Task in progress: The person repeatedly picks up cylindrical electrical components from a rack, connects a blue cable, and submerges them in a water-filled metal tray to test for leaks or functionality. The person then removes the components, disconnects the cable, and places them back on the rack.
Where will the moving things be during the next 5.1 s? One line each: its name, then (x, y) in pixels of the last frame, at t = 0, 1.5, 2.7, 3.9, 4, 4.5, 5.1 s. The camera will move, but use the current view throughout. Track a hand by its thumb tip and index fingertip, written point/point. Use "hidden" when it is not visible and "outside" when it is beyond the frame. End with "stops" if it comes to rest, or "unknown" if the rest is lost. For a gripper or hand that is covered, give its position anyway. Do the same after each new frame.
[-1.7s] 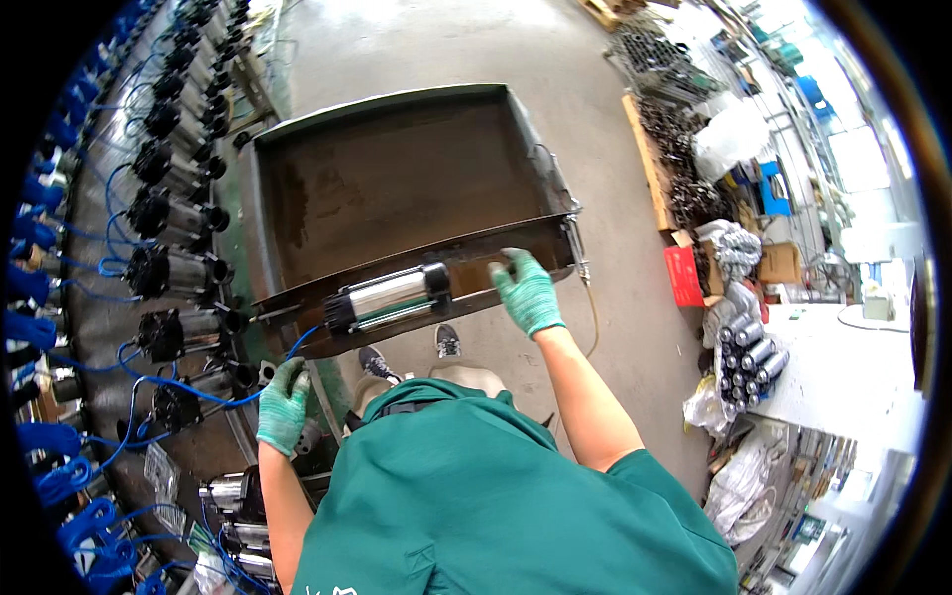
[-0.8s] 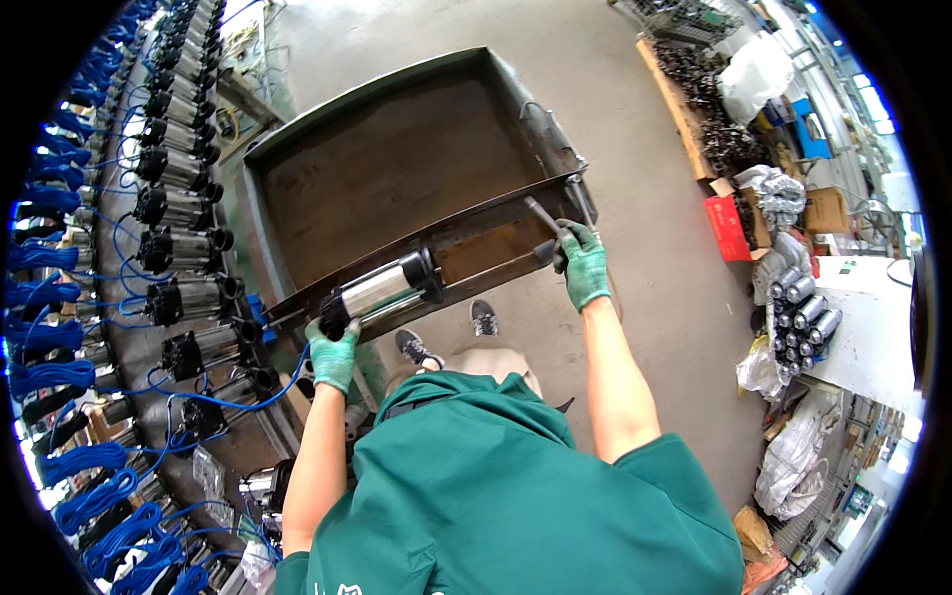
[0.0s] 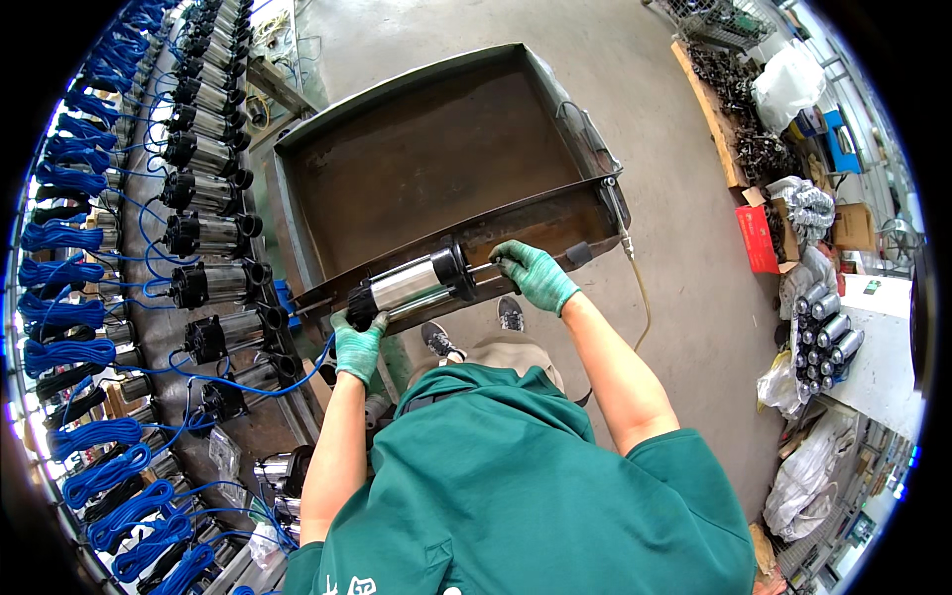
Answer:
right hand: (500, 263)/(493, 258) (498, 235)/(488, 256) (500, 243)/(486, 248) (509, 255)/(496, 248) (514, 262)/(499, 251) (508, 244)/(507, 258) (537, 221)/(547, 229)

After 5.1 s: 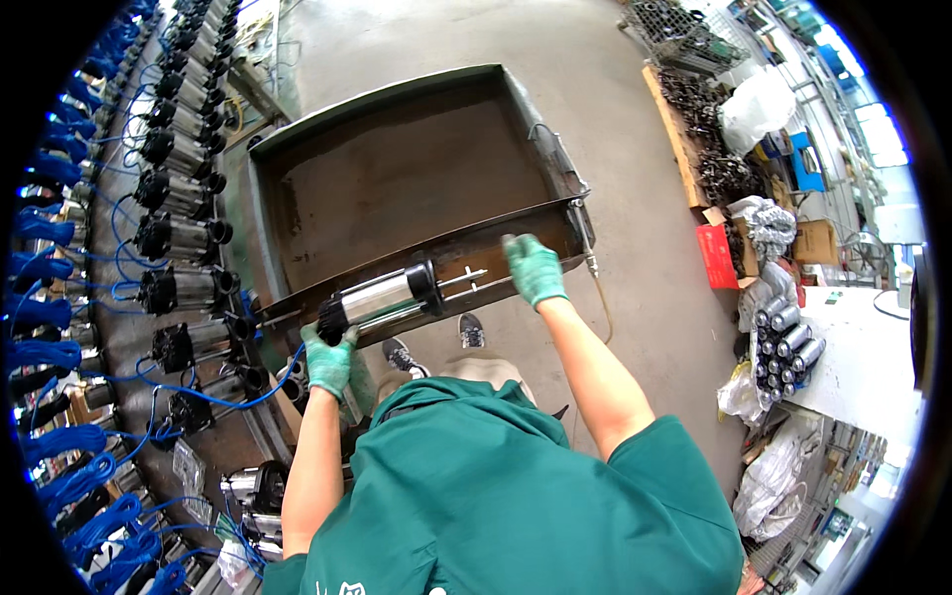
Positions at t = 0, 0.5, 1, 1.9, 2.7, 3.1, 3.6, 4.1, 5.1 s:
steel cylindrical pump with black ends and blue cable: (378, 299) (378, 298) (382, 298) (382, 298) (382, 296) (397, 293) (400, 294) stops
metal T-handle valve tube: (278, 318) (278, 318) (278, 318) (278, 318) (278, 318) (278, 318) (290, 315) (285, 316) (314, 327)
metal air chuck with hose: (585, 239) (580, 215) (511, 304) (505, 300) (588, 250) (575, 235) (583, 239) stops
left hand: (355, 329)/(326, 319) (354, 328)/(326, 319) (354, 327)/(325, 321) (355, 324)/(323, 321) (355, 323)/(322, 318) (335, 329)/(317, 318) (273, 327)/(277, 311) (289, 325)/(285, 313) (302, 322)/(310, 330)
right hand: (507, 239)/(516, 247) (560, 202)/(583, 192) (500, 265)/(493, 267) (493, 261)/(487, 267) (582, 220)/(590, 218) (552, 206)/(564, 192) (411, 253)/(417, 247) (419, 250)/(424, 248) (419, 250)/(426, 248)

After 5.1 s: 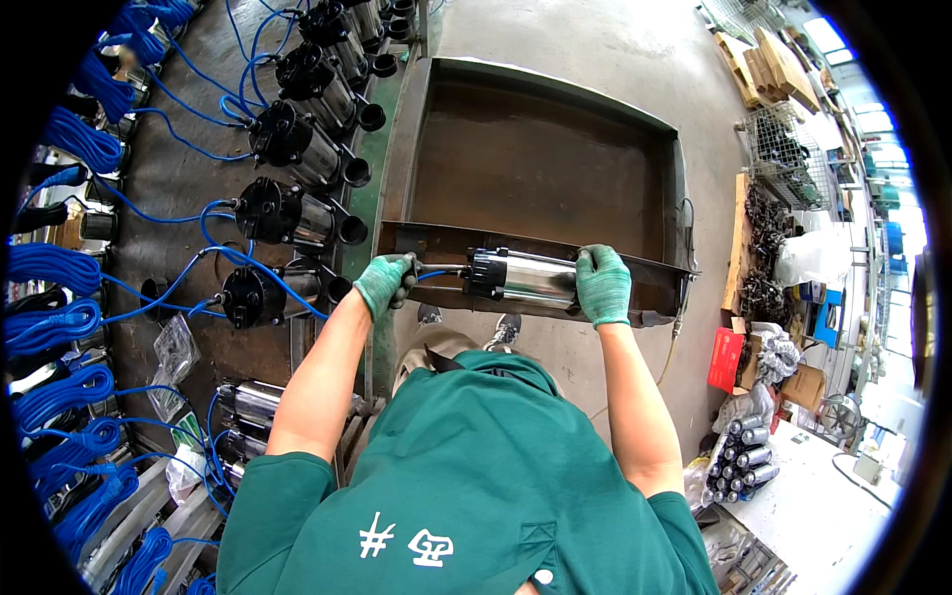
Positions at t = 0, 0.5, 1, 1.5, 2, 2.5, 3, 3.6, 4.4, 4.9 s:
left hand: (413, 255)/(418, 267) (417, 273)/(419, 259) (425, 268)/(428, 259) (435, 277)/(415, 281) (428, 270)/(411, 252) (419, 275)/(413, 262) stops

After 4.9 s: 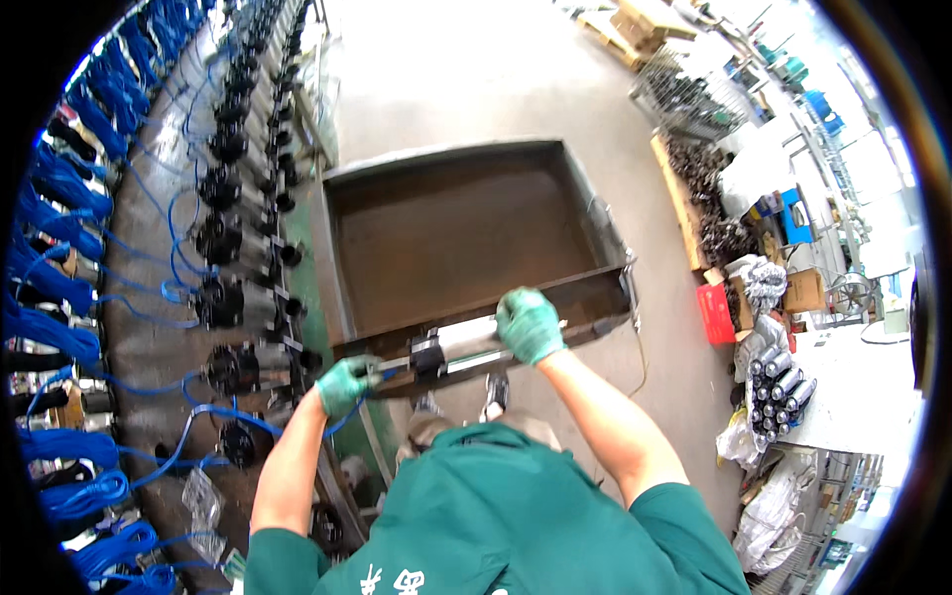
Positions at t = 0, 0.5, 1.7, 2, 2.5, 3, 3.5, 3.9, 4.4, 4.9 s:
steel cylindrical pump with black ends and blue cable: (466, 342) (465, 346) (488, 339) (488, 339) (465, 347) (471, 347) (469, 346) (469, 347) (482, 340) (482, 340)
metal air chuck with hose: (632, 299) (632, 299) (611, 291) (484, 353) (359, 416) (360, 407) (359, 407) (359, 407) (452, 353) (631, 305)
left hand: (381, 377)/(383, 365) (381, 385)/(378, 373) (415, 395)/(405, 368) (450, 351)/(439, 318) (317, 370)/(335, 376) (346, 357)/(359, 371) (352, 360)/(363, 374) (350, 360)/(361, 372) (414, 306)/(415, 292) (397, 390)/(394, 376)
right hand: (501, 307)/(506, 310) (506, 306)/(508, 307) (603, 308)/(598, 308) (489, 385)/(483, 365) (493, 323)/(492, 309) (498, 313)/(497, 307) (498, 311)/(496, 302) (499, 313)/(496, 305) (467, 385)/(467, 357) (630, 336)/(633, 335)

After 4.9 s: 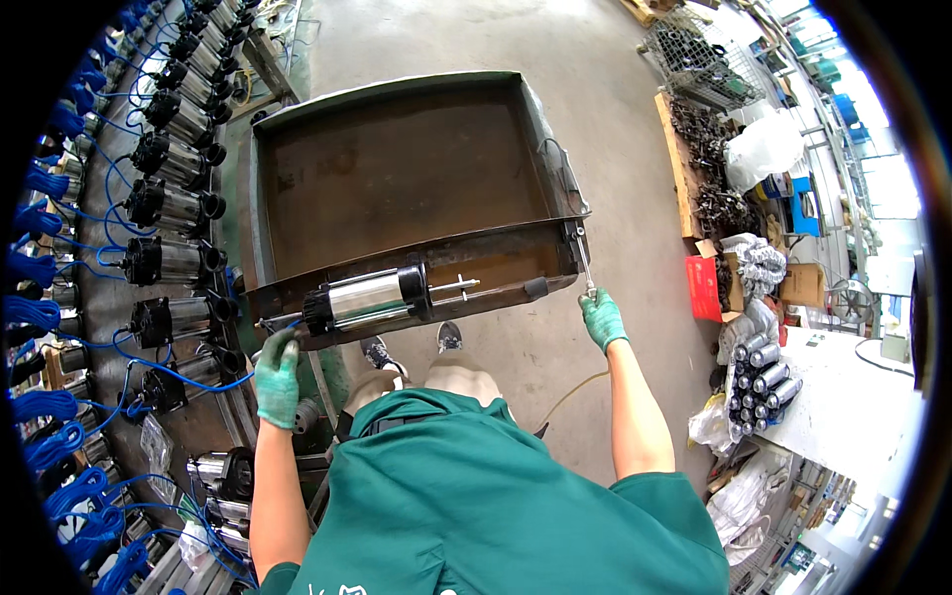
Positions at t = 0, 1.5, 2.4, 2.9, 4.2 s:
steel cylindrical pump with black ends and blue cable: (366, 299) (413, 189) (382, 206) stops
metal T-handle valve tube: (278, 320) (324, 197) (323, 224) (314, 229) (314, 229)
metal air chuck with hose: (586, 263) (535, 258) hidden hidden hidden
left hand: (294, 344)/(294, 330) (254, 286)/(252, 278) (288, 249)/(286, 257) (287, 251)/(283, 259) (281, 248)/(277, 261)
right hand: (581, 298)/(586, 298) (492, 169)/(493, 162) (417, 192)/(418, 175) (474, 190)/(475, 178) (505, 192)/(516, 200)

